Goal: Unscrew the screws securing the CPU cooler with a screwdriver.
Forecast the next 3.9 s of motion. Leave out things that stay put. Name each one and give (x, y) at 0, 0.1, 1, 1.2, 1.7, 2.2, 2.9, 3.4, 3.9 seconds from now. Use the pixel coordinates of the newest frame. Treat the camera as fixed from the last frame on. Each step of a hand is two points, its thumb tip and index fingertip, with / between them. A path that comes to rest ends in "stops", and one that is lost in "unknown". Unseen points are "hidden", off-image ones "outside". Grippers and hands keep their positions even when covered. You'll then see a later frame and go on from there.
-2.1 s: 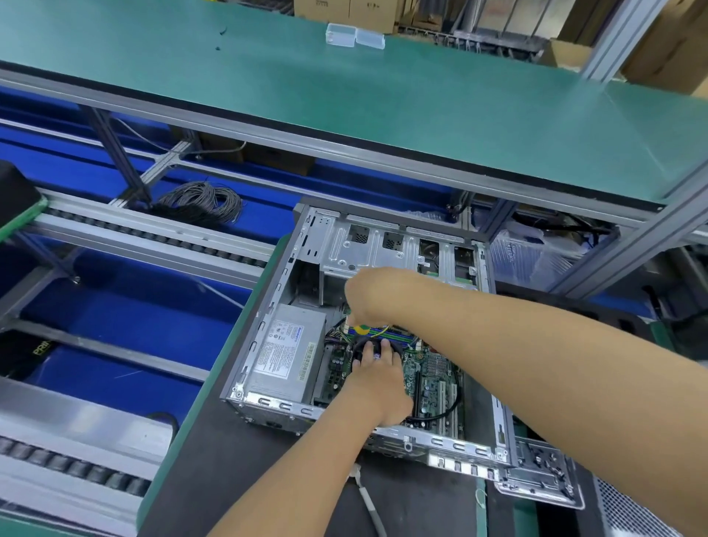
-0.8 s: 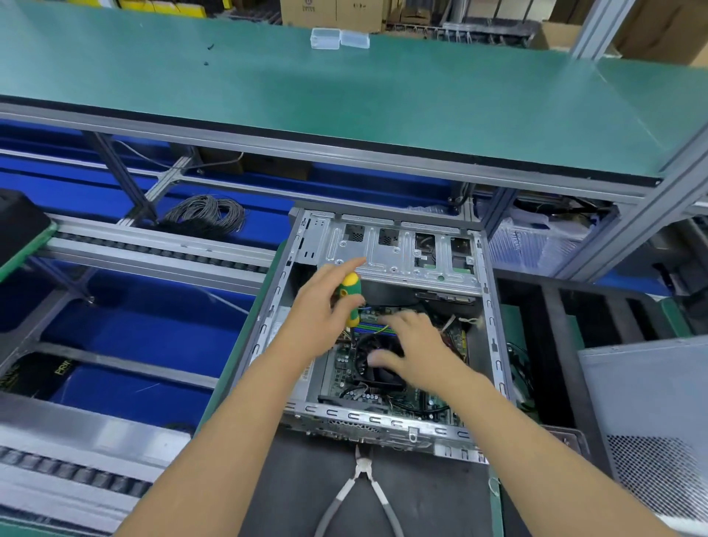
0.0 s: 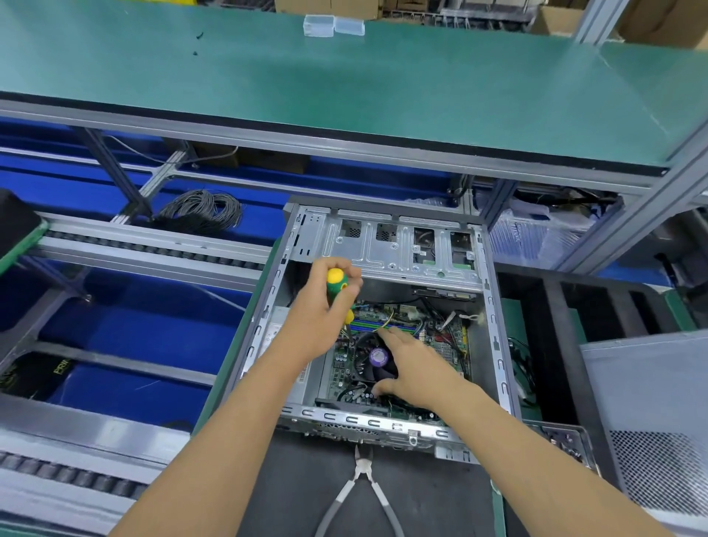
green and yellow screwdriver: (341, 299) (345, 300) (358, 289) (354, 292) (342, 294) (354, 292) (345, 293) (346, 308) (345, 308)
left hand: (353, 286)/(351, 266) (357, 281)/(360, 260) (369, 279)/(374, 267) (366, 281)/(367, 264) (371, 278)/(360, 272) (371, 282)/(375, 259) (360, 286)/(337, 284) (360, 300)/(338, 287) (436, 385)/(399, 348)
right hand: (369, 390)/(379, 322) (368, 390)/(378, 322) (368, 390)/(379, 324) (368, 390)/(379, 324) (368, 390)/(379, 324) (368, 390)/(379, 325) (365, 391)/(378, 325) (310, 290)/(344, 272) (319, 285)/(355, 266)

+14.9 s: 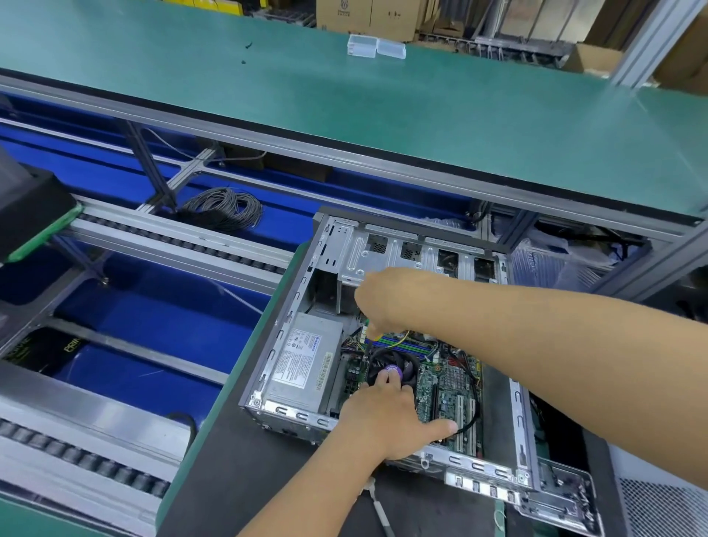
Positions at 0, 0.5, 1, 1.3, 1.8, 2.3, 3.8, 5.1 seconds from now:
green and yellow screwdriver: hidden hidden (374, 330) (362, 319) (368, 311) (367, 312) (366, 319) (366, 325)
left hand: (453, 424)/(402, 383) (453, 424)/(403, 382) (451, 420)/(404, 383) (393, 352)/(389, 354) (372, 323)/(377, 299) (381, 321)/(355, 321) (377, 330)/(369, 316) (377, 326)/(363, 321)

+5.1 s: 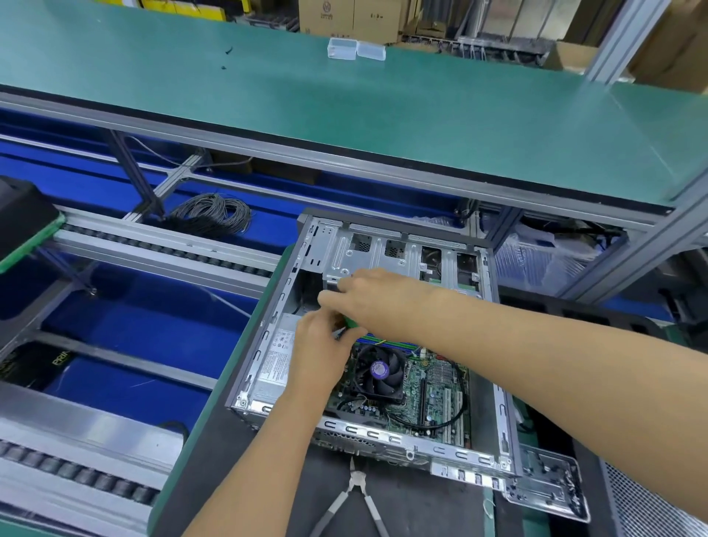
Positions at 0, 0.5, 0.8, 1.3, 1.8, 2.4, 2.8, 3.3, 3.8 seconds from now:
green and yellow screwdriver: (350, 323) (354, 322) (352, 310) (355, 313) (354, 318) (354, 318) (354, 320) (363, 319) (362, 331)
left hand: (362, 324)/(347, 319) (359, 327)/(352, 317) (365, 324)/(346, 323) (365, 325)/(346, 324) (367, 325)/(339, 322) (367, 325)/(341, 320) (371, 325)/(352, 325) (363, 330)/(361, 317) (366, 349)/(358, 329)
right hand: (356, 315)/(334, 300) (363, 301)/(342, 294) (345, 321)/(362, 296) (341, 331)/(349, 293) (379, 240)/(362, 247) (402, 327)/(395, 322) (394, 321)/(394, 323) (353, 307)/(360, 299) (359, 312)/(362, 314)

